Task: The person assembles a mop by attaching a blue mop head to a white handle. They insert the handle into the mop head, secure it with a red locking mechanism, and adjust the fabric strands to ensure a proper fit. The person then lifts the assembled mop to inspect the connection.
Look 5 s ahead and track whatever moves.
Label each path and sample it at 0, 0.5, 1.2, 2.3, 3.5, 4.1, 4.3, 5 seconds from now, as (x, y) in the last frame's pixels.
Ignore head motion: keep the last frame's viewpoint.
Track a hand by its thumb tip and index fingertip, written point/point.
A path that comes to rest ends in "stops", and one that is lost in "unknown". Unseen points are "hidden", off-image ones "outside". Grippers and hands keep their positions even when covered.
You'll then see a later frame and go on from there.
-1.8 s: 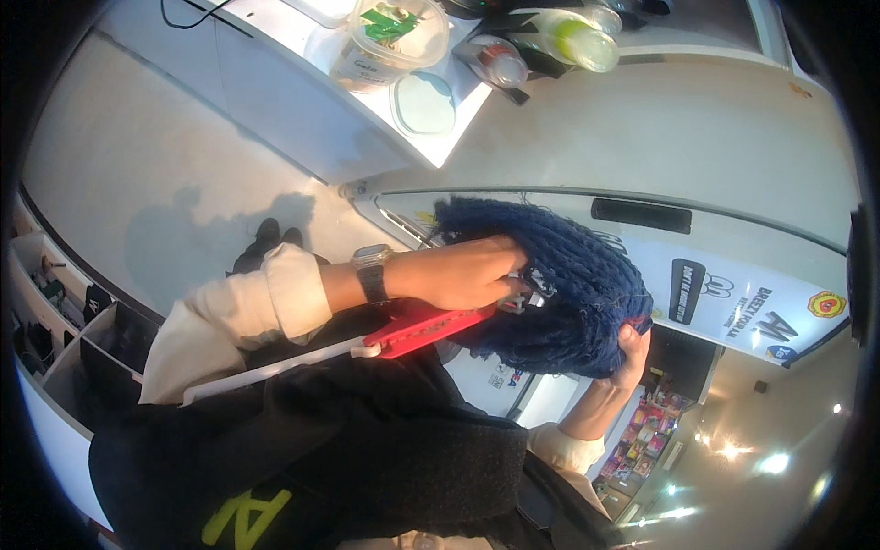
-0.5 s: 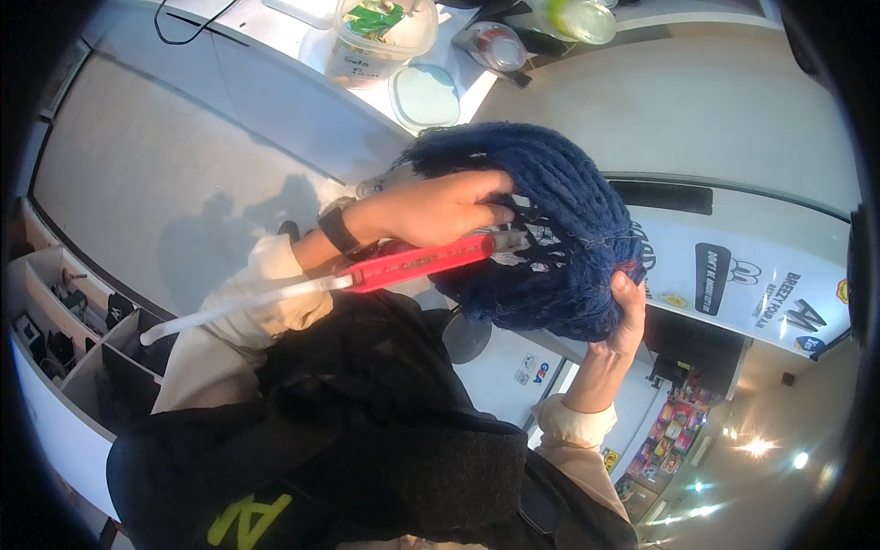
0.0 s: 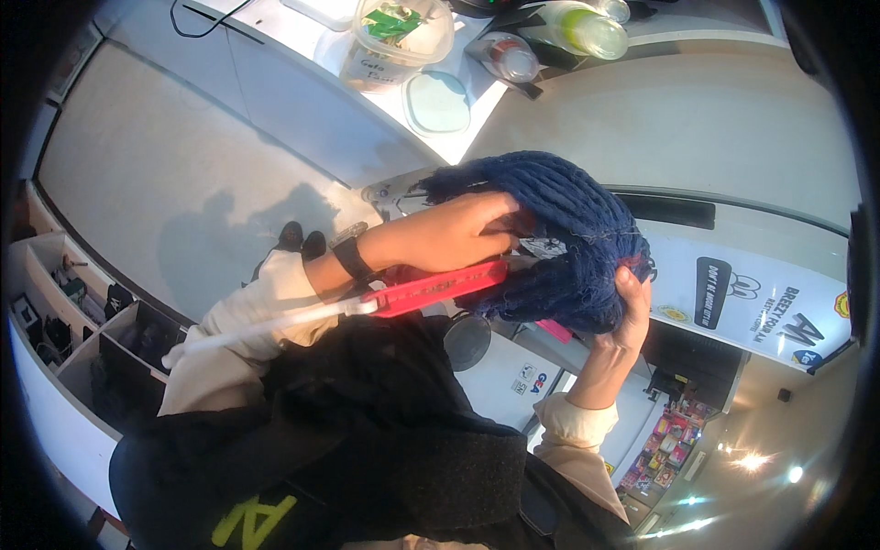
blue string mop head: (577, 236) (595, 273) (610, 313) (479, 301) (553, 291) (526, 239) (539, 233) (518, 217)
mop handle with red and white clamp: (437, 287) (444, 319) (421, 373) (287, 347) (367, 387) stops
left hand: (516, 247)/(527, 221) (553, 305)/(570, 264) (520, 375)/(532, 328) (410, 359)/(478, 267) (523, 351)/(530, 322) (495, 306)/(528, 270) (490, 287)/(515, 250) (474, 270)/(506, 228)
right hand: (619, 274)/(612, 224) (631, 331)/(626, 267) (657, 367)/(658, 310) (520, 304)/(524, 297) (572, 331)/(582, 277) (562, 286)/(563, 228) (573, 266)/(576, 214) (557, 264)/(563, 217)

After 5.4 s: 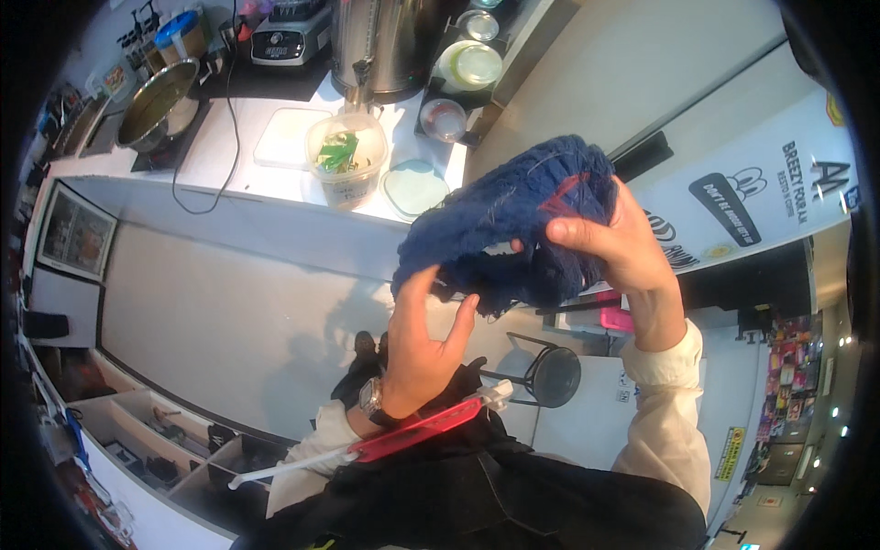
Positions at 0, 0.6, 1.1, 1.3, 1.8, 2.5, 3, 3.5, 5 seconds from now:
blue string mop head: (516, 220) (531, 227) (512, 221) (484, 226) (448, 238) (441, 265) (457, 297) (366, 336) (318, 371)
mop handle with red and white clamp: (419, 429) (419, 429) (419, 429) (419, 429) (419, 429) (419, 429) (345, 507) (358, 502) (358, 502)
left hand: (467, 306)/(441, 263) (497, 316)/(472, 259) (499, 308)/(462, 246) (497, 305)/(461, 241) (443, 287)/(402, 247) (433, 335)/(435, 309) (323, 411)/(359, 404) (397, 451)/(375, 425) (364, 399)/(332, 375)
right hand: (547, 226)/(536, 190) (555, 244)/(552, 183) (530, 220)/(531, 180) (502, 235)/(514, 194) (465, 248)/(472, 211) (467, 270)/(471, 225) (515, 291)/(512, 253) (426, 332)/(400, 268) (310, 338)/(305, 322)

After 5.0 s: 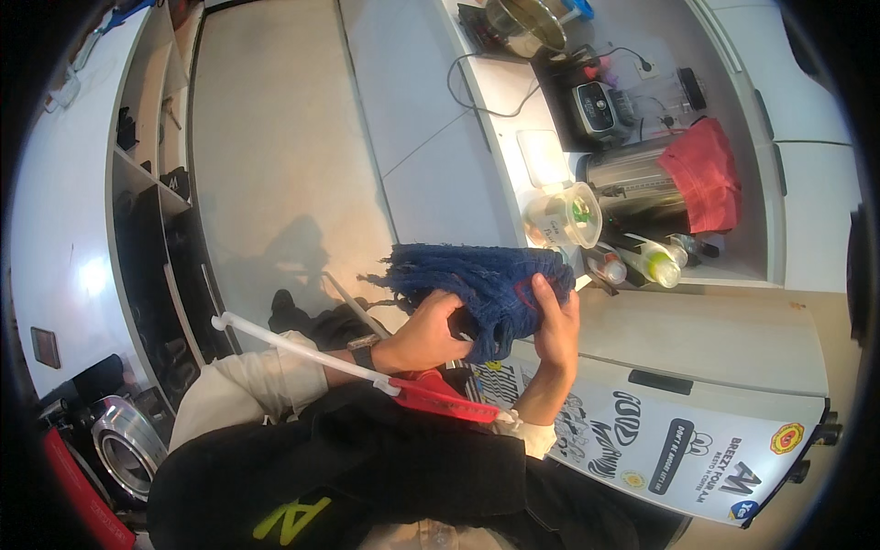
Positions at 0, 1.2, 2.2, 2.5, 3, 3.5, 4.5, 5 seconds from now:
blue string mop head: (488, 289) (463, 305) (475, 315) (470, 315) (452, 313) (462, 298) (532, 327) (551, 329)
mop handle with red and white clamp: (443, 399) (443, 399) (443, 399) (443, 399) (443, 399) (443, 399) (449, 370) (475, 357)
left hand: (481, 337)/(485, 301) (476, 362)/(490, 309) (485, 358)/(505, 334) (478, 362)/(499, 331) (463, 358)/(467, 331) (468, 346)/(470, 309) (450, 369)/(476, 348) (481, 342)/(497, 333)
right hand: (539, 276)/(535, 264) (491, 337)/(500, 300) (534, 315)/(505, 322) (528, 347)/(492, 328) (487, 362)/(467, 322) (488, 334)/(488, 303) (556, 353)/(558, 319) (566, 365)/(578, 326)

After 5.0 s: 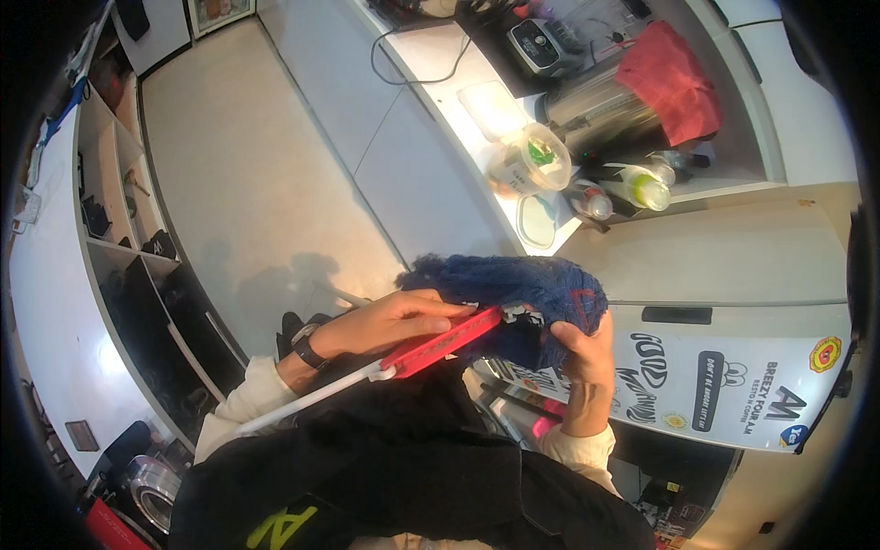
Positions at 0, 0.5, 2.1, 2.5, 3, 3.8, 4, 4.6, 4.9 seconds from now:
blue string mop head: (523, 291) (505, 278) (567, 251) (555, 247) (595, 260) (586, 283) (598, 290) (539, 287) (504, 276)
mop handle with red and white clamp: (440, 342) (444, 338) (402, 336) (417, 377) (421, 333) (449, 329) (445, 324) (441, 310) (444, 288)
left hand: (445, 325)/(468, 309) (451, 294)/(451, 298) (378, 355)/(411, 311) (387, 384)/(413, 355) (406, 348)/(408, 319) (419, 338)/(428, 313) (421, 333)/(436, 304) (435, 315)/(451, 287) (439, 303)/(449, 289)
right hand: (548, 328)/(554, 281) (511, 307)/(514, 264) (614, 287)/(623, 230) (614, 241)/(620, 203) (669, 283)/(674, 246) (642, 326)/(652, 268) (673, 338)/(667, 285) (565, 350)/(573, 261) (533, 330)/(544, 257)

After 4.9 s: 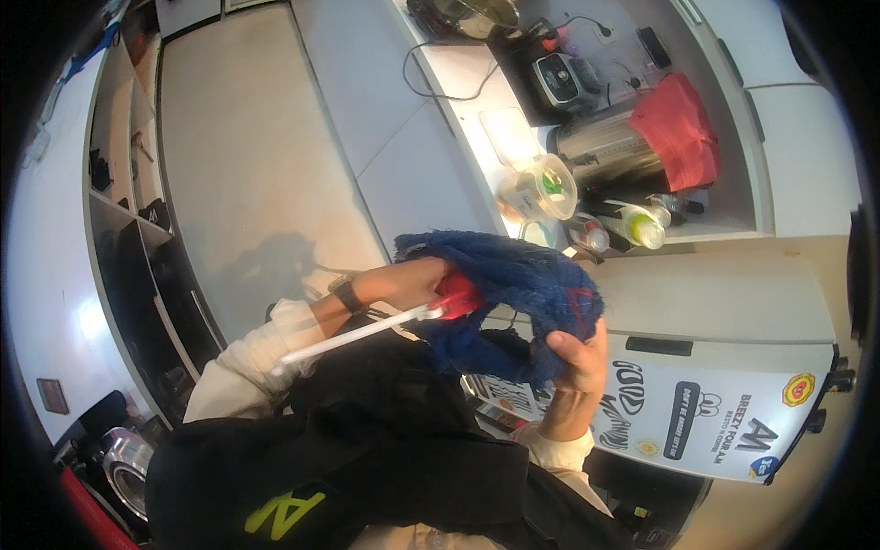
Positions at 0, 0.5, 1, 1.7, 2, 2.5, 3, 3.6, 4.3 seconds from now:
blue string mop head: (523, 289) (506, 294) (507, 282) (485, 280) (485, 278) (466, 268) (457, 263) (480, 252) (467, 232)
mop handle with red and white clamp: (455, 296) (486, 293) (473, 297) (423, 306) (433, 274) (422, 243) (413, 249) (446, 239) (402, 206)
left hand: (446, 309)/(455, 299) (467, 306)/(475, 301) (451, 303)/(473, 283) (459, 293)/(441, 276) (453, 274)/(451, 257) (436, 278)/(420, 272) (427, 244)/(413, 225) (444, 232)/(447, 207) (407, 183)/(415, 174)
right hand: (546, 338)/(557, 276) (532, 318)/(539, 269) (528, 298)/(537, 260) (492, 286)/(497, 244) (486, 290)/(502, 243) (504, 259)/(488, 239) (483, 246)/(471, 228) (485, 263)/(475, 259) (516, 262)/(518, 267)

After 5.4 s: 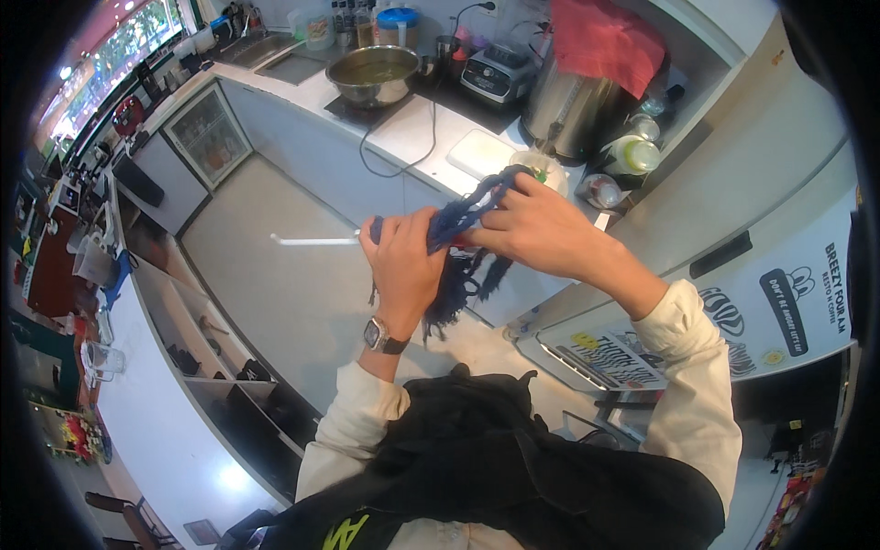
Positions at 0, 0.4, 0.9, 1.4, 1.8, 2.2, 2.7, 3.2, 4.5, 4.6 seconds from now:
blue string mop head: (451, 247) (468, 241) (476, 244) (474, 272) (440, 276) (385, 303) (382, 317) (401, 313) (433, 297) (425, 305)
mop handle with red and white clamp: (447, 243) (468, 244) (487, 250) (483, 275) (448, 288) (399, 315) (399, 323) (411, 313) (435, 290) (434, 287)
left hand: (441, 236)/(434, 211) (462, 240)/(457, 216) (475, 244)/(473, 221) (467, 281)/(466, 249) (427, 310)/(433, 275) (401, 340)/(389, 317) (410, 364)/(395, 357) (370, 298)/(365, 288) (390, 273)/(399, 255) (378, 278)/(385, 260)
right hand: (496, 245)/(488, 238) (543, 259)/(539, 247) (517, 272)/(513, 258) (537, 276)/(520, 255) (462, 323)/(451, 239) (441, 317)/(408, 266) (455, 330)/(405, 281) (391, 269)/(380, 260) (377, 236)/(349, 243) (411, 241)/(372, 253)

